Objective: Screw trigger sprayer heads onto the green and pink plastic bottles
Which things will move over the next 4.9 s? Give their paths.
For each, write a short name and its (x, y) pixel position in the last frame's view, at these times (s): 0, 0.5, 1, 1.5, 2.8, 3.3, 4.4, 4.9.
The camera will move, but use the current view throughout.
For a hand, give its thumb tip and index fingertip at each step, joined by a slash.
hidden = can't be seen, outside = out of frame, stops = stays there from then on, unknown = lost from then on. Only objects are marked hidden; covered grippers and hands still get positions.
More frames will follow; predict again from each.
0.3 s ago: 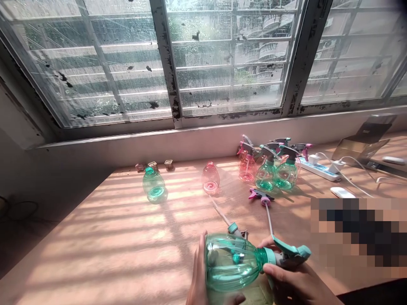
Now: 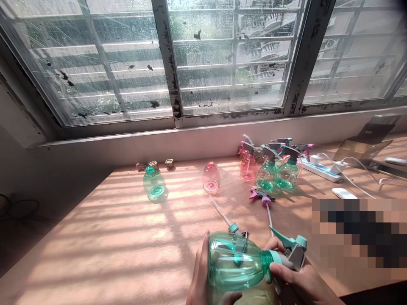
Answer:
green plastic bottle: (234, 262) (234, 259) (232, 257) (233, 252) (234, 252) (232, 250) (230, 252) (230, 253)
left hand: (231, 288)/(205, 237) (231, 284)/(205, 236) (224, 277)/(205, 237) (220, 272)/(207, 237) (223, 275)/(210, 249) (218, 269)/(209, 244) (221, 273)/(208, 244) (218, 271)/(207, 244)
right hand: (274, 261)/(266, 259) (268, 261)/(265, 256) (272, 260)/(265, 259) (269, 256)/(267, 261) (268, 256)/(264, 256) (265, 256)/(260, 252) (266, 264)/(261, 259) (266, 263)/(264, 264)

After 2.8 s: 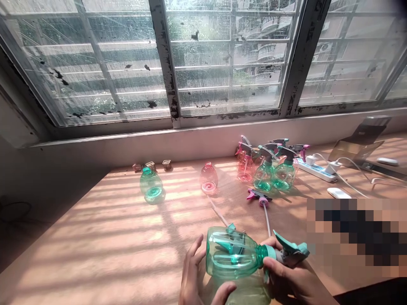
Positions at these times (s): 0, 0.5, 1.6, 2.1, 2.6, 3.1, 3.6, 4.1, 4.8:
teal and grey trigger sprayer head: (288, 253) (288, 253) (287, 259) (289, 262) (287, 259) (288, 261) (288, 258) (290, 254) (292, 249)
left hand: (221, 277)/(208, 250) (215, 271)/(206, 245) (219, 275)/(206, 246) (216, 273)/(205, 246) (210, 274)/(205, 251) (210, 274)/(206, 249) (212, 272)/(209, 247) (210, 272)/(208, 248) (224, 290)/(211, 248)
right hand: (266, 257)/(262, 257) (263, 257)/(258, 252) (263, 265)/(259, 260) (264, 264)/(261, 265) (264, 261)/(263, 265) (263, 263)/(262, 264) (263, 259)/(264, 260) unknown

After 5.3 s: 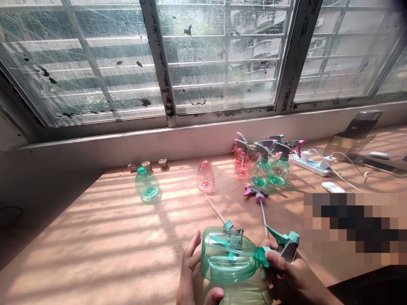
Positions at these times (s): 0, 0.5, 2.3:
left hand: (213, 286)/(206, 248) (206, 273)/(203, 241) (210, 277)/(210, 252)

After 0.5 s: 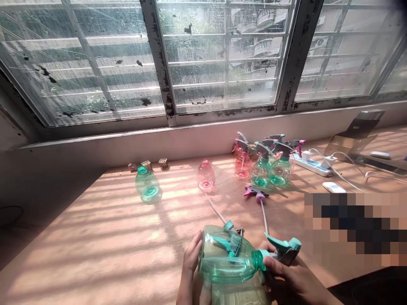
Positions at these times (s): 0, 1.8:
green plastic bottle: (225, 258) (235, 255)
teal and grey trigger sprayer head: (284, 252) (289, 244)
left hand: (207, 273)/(203, 241) (211, 277)/(210, 252)
right hand: (263, 255)/(263, 264) (267, 246)/(267, 256)

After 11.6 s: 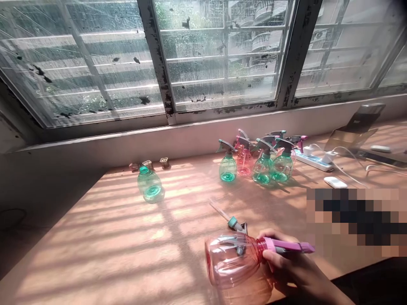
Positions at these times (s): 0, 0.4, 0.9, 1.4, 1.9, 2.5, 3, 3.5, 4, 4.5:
right hand: (262, 251)/(260, 250) (266, 260)/(260, 247) unknown

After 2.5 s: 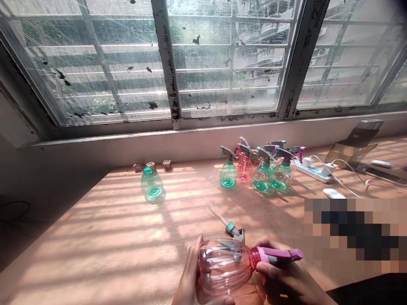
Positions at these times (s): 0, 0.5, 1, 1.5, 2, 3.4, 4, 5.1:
pink plastic bottle: (225, 266) (227, 263) (227, 261) (228, 261) (227, 261) (228, 260) stops
left hand: (225, 298)/(201, 236) (224, 292)/(202, 237) (224, 297)/(206, 238) (224, 292)/(202, 237) (221, 291)/(201, 237) (225, 287)/(202, 235) (220, 282)/(201, 235) (221, 284)/(202, 237)
right hand: (260, 264)/(257, 262) (258, 261)/(260, 262) (260, 262)/(259, 263) (258, 259)/(258, 262) (257, 257)/(260, 266) stops

